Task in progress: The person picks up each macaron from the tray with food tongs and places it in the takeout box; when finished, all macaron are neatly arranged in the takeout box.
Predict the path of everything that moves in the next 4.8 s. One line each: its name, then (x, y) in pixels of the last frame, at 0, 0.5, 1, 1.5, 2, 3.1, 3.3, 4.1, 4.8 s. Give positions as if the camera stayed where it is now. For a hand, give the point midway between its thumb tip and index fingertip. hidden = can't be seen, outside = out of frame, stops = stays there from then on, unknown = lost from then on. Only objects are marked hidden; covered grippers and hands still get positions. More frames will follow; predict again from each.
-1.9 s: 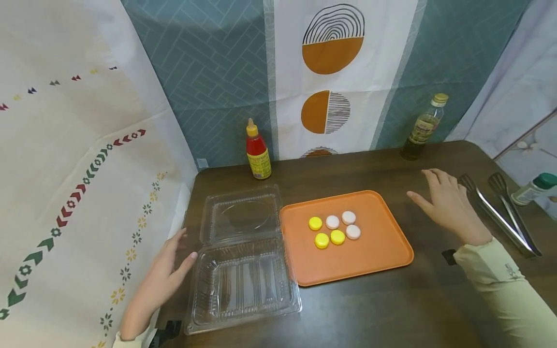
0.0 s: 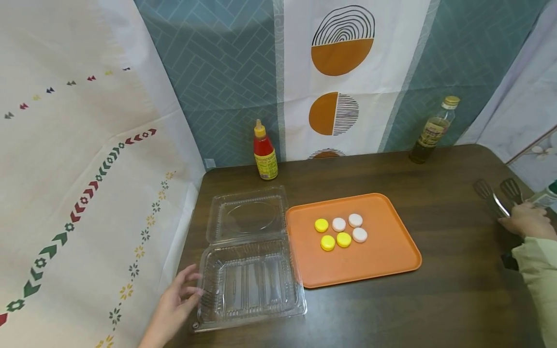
metal food tongs: (507, 212) (500, 210) (481, 207) (448, 208) (419, 212) (390, 220) (391, 217) (374, 214) (346, 218)
pale pink macaron: (355, 220) (355, 220) (355, 220) (355, 220) (355, 220) (355, 218) (355, 214) (336, 212) (307, 216)

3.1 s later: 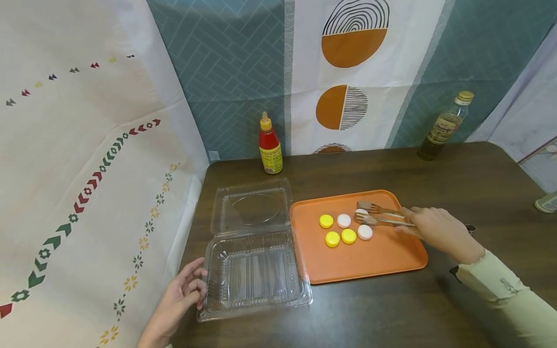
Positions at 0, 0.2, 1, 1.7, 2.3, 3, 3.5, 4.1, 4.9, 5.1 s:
metal food tongs: (399, 218) (400, 216) (384, 212) (355, 216) (320, 224) (282, 243) (268, 245) (275, 242) (331, 223) (346, 220)
pale pink macaron: (361, 215) (361, 211) (343, 209) (313, 213) (280, 228) (245, 254) (236, 257) stops
right hand: (396, 224) (396, 222) (380, 219) (354, 223) (321, 231) (276, 247) (264, 251) (272, 247) (324, 228) (337, 224)

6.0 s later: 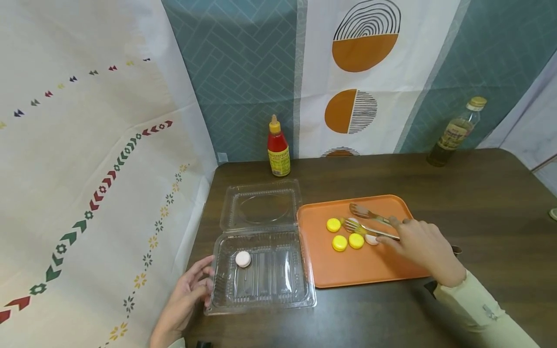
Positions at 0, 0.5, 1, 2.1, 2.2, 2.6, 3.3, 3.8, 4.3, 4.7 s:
metal food tongs: (392, 230) (391, 229) (390, 226) (349, 224) (346, 224) (330, 228) (299, 246) (295, 247) (298, 248) (306, 246)
pale pink macaron: (352, 224) (352, 223) (352, 219) (310, 217) (306, 218) (291, 225) (265, 251) (263, 255) stops
right hand: (381, 234) (383, 236) (383, 233) (341, 230) (337, 230) (321, 233) (296, 253) (289, 255) (290, 255) (298, 249)

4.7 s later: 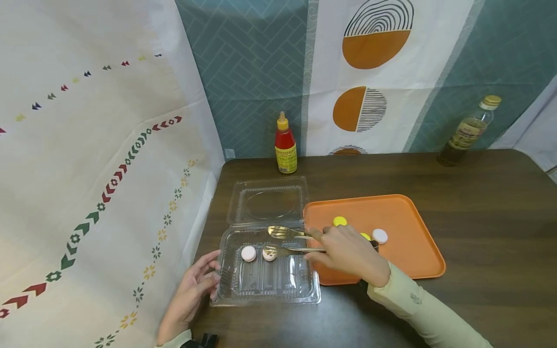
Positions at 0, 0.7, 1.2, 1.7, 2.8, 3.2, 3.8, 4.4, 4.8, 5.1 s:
metal food tongs: (312, 244) (338, 234) (357, 231) (370, 232) (369, 228) (356, 230) (352, 231) (353, 228) (340, 235) (333, 240)
yellow macaron: (340, 222) (340, 222) (340, 222) (340, 222) (326, 216) (319, 216) (317, 217) (315, 208) (298, 220) (291, 235)
right hand: (304, 246) (328, 236) (347, 232) (365, 239) (365, 237) (351, 235) (346, 237) (347, 232) (334, 239) (330, 246)

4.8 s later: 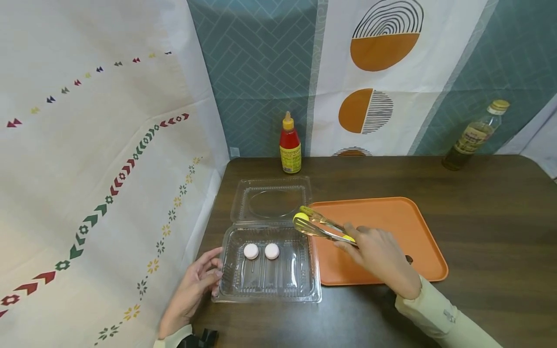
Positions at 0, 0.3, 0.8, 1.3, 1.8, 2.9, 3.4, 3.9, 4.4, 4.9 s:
metal food tongs: (343, 236) (336, 241) (325, 241) (322, 242) (329, 235) (370, 241) (410, 242) (433, 256) (428, 257) (427, 260)
yellow macaron: (301, 219) (294, 234) (288, 245) (290, 251) stops
right hand: (337, 240) (333, 246) (322, 248) (319, 253) (325, 243) (364, 250) (399, 249) (421, 255) (415, 257) (418, 264)

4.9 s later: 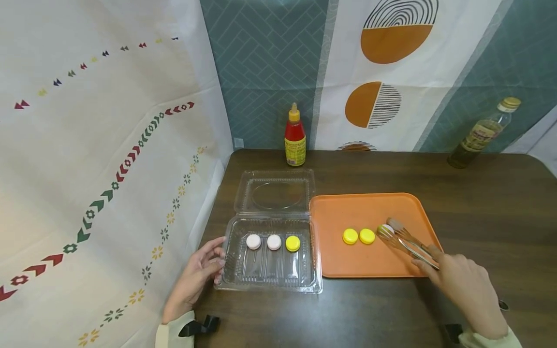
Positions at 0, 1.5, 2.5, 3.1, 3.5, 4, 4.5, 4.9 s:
metal food tongs: (428, 256) (365, 227) (307, 248) (289, 259) (289, 259) (292, 261) (315, 258) (344, 254)
pale pink macaron: (386, 231) (324, 212) (265, 245) (253, 262) stops
right hand: (420, 260) (353, 228) (303, 253) (285, 265) (283, 267) (288, 267) (311, 262) (341, 260)

